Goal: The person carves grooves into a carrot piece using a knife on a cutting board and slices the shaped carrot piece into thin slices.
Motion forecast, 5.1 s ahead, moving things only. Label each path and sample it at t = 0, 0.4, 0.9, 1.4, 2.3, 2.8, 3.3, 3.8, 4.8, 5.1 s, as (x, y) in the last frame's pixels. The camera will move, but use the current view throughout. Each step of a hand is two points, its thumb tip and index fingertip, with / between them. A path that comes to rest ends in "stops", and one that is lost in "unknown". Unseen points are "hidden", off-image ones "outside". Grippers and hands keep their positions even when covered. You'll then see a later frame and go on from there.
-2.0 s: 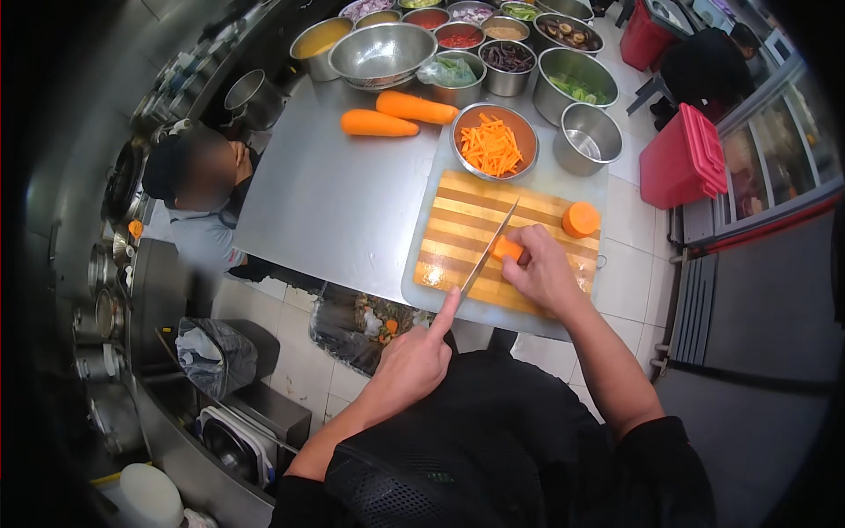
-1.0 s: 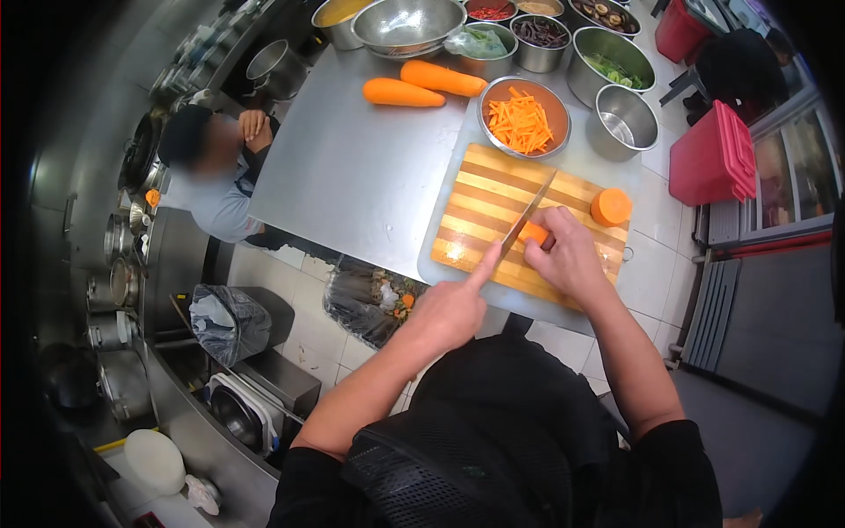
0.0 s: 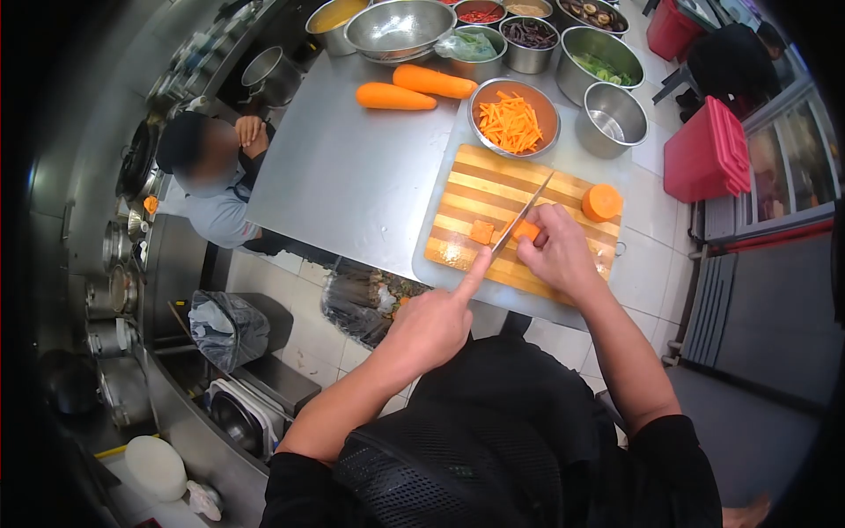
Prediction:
yellow-handled kitchen knife: (506, 236) (508, 239) (499, 234) (507, 248) (519, 235) (514, 242) (514, 244) (512, 234) (518, 231) (524, 240)
left hand: (459, 311)/(477, 248) (464, 319)/(483, 258) (467, 295)/(481, 238) (462, 324)/(482, 259) (477, 304)/(498, 246) (466, 318)/(486, 254) (469, 321)/(490, 258) (476, 302)/(492, 240) (482, 291)/(501, 233) (478, 310)/(498, 248)

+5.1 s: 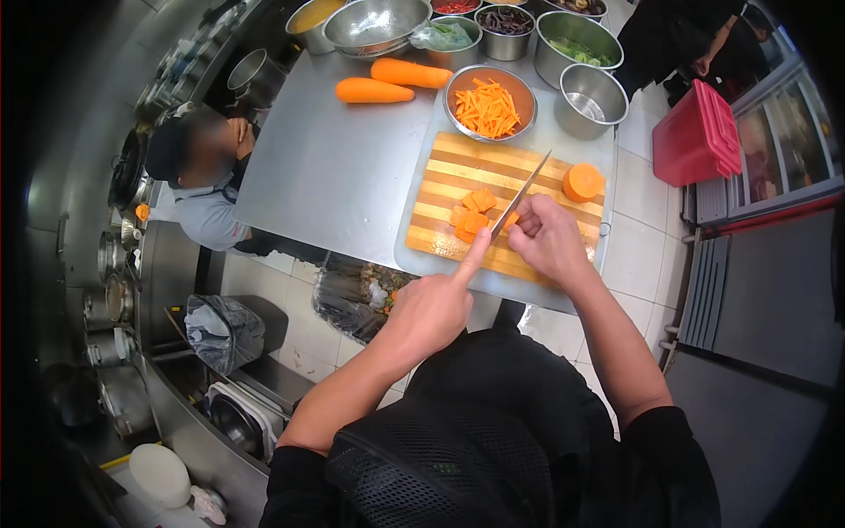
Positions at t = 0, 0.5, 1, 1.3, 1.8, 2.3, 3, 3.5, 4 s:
yellow-handled kitchen knife: (502, 222) (506, 218) (498, 231) (500, 229) (500, 222) (473, 234) (403, 276) (457, 276) (525, 205)
bunch of thin carrot slices: (473, 214) (473, 214) (473, 214) (473, 214) (473, 214) (473, 214) (473, 214) (491, 207) (588, 93)
left hand: (459, 294)/(476, 231) (468, 285)/(486, 226) (453, 307)/(472, 244) (457, 306)/(478, 241) (466, 275)/(488, 219) (445, 286)/(451, 239) (375, 324)/(381, 306) (441, 295)/(454, 295) (509, 220)/(519, 225)
right hand: (514, 229)/(521, 217) (512, 230)/(521, 219) (514, 229)/(521, 219) (514, 228)/(520, 218) (515, 229)/(522, 219) (511, 242)/(519, 200) (471, 250)/(493, 176) (476, 212)/(479, 195) (573, 89)/(572, 77)

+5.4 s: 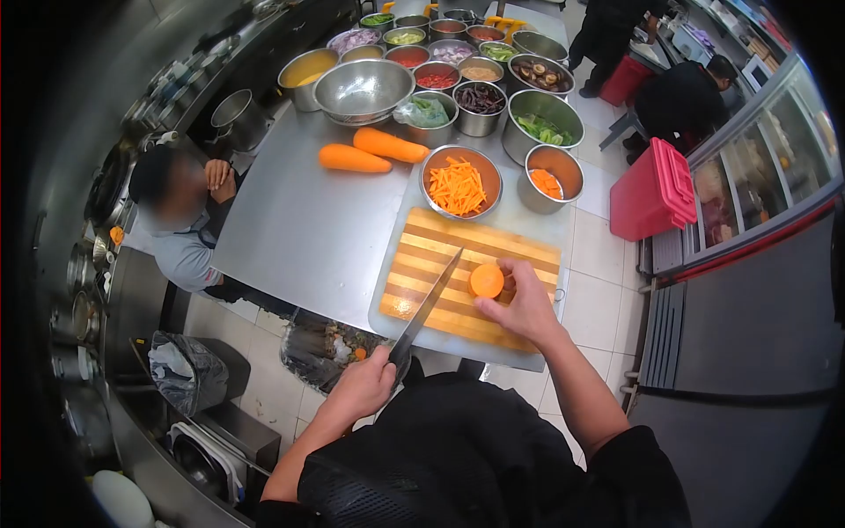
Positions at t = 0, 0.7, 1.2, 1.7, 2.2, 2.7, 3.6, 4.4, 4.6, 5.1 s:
yellow-handled kitchen knife: (419, 319) (438, 307) (442, 305) (434, 304) (437, 307) (438, 310) (443, 303) (453, 280) (441, 294) (442, 305)
thick round carrot chunk: (487, 281) (473, 288) stops
left hand: (391, 366)/(385, 363) (405, 351)/(406, 335) (410, 349)/(408, 332) (404, 349)/(401, 335) (406, 352)/(405, 332) (404, 358)/(401, 339) (414, 345)/(406, 337) (425, 317)/(421, 312) (414, 336)/(409, 329) (413, 354)/(408, 339)
right hand: (478, 306)/(501, 258) (470, 300)/(483, 272) stops

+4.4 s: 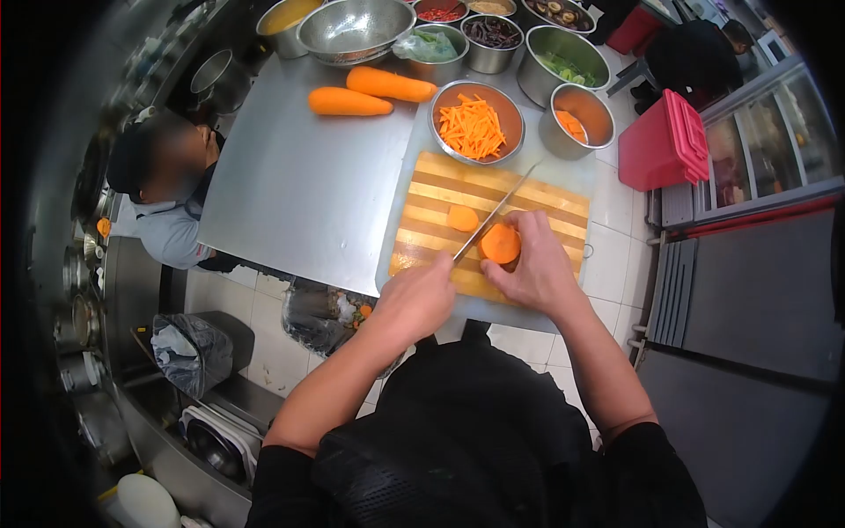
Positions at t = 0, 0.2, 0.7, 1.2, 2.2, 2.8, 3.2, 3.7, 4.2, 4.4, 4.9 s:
yellow-handled kitchen knife: (474, 236) (461, 253) (463, 266) (465, 265) (460, 273) (460, 272) (460, 271) (463, 267) (473, 243) (465, 250) (462, 252)
left hand: (443, 282)/(437, 274) (432, 303)/(424, 295) (432, 326)/(424, 308) (430, 330)/(423, 311) (425, 337)/(420, 315) (423, 340)/(416, 321) (425, 335)/(415, 327) (431, 323)/(421, 317) (444, 291)/(435, 285) (436, 293)/(425, 288) (434, 304)/(422, 296)

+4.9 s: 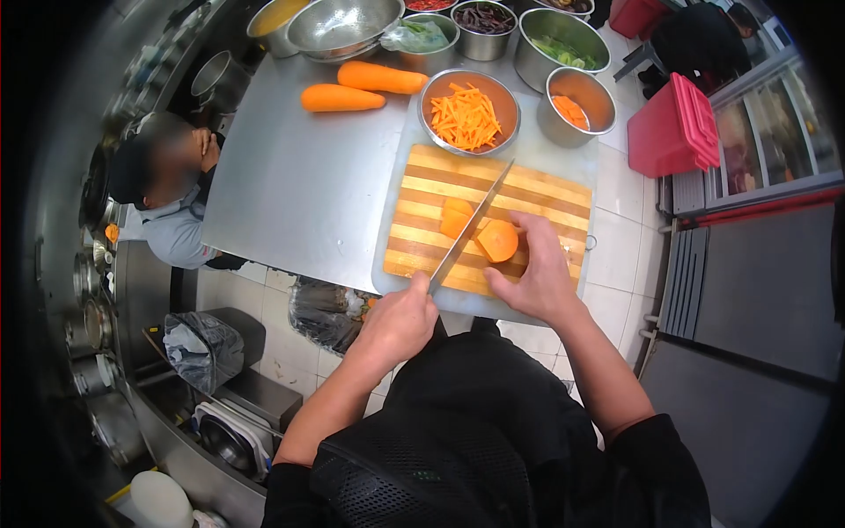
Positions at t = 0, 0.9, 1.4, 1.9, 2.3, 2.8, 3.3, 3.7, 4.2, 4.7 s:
yellow-handled kitchen knife: (457, 247) (463, 256) (462, 259) (463, 260) (460, 266) (472, 249) (461, 233) (462, 241) (461, 253) (462, 264)
left hand: (428, 301)/(416, 293) (428, 322)/(416, 314) (428, 327)/(416, 318) (427, 330)/(417, 321) (429, 327)/(418, 321) (447, 299)/(438, 289) (432, 279)/(428, 263) (429, 297)/(419, 288) (428, 320)/(420, 307) (434, 333)/(428, 301)

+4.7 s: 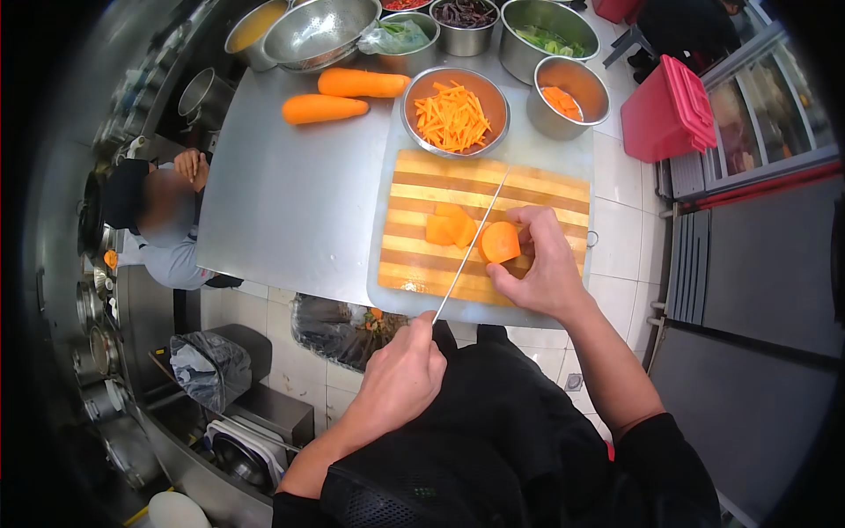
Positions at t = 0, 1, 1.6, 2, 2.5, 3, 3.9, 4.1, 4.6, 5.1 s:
yellow-handled kitchen knife: (458, 273) (452, 285) (454, 276) (461, 269) (467, 255) (472, 262) (467, 276) (467, 277) (468, 275) (471, 269)
left hand: (433, 347)/(425, 314) (414, 351)/(418, 325) (423, 347)/(421, 321) (426, 335)/(426, 308) (433, 323)/(431, 296) (439, 335)/(433, 299) (437, 347)/(431, 312) (436, 348)/(430, 313) (437, 345)/(427, 330) (446, 331)/(434, 326)
right hand: (494, 267)/(512, 216) (513, 273)/(529, 225) (516, 276)/(536, 234) (507, 272)/(534, 222) (502, 265)/(519, 217) (503, 263)/(510, 223) stops

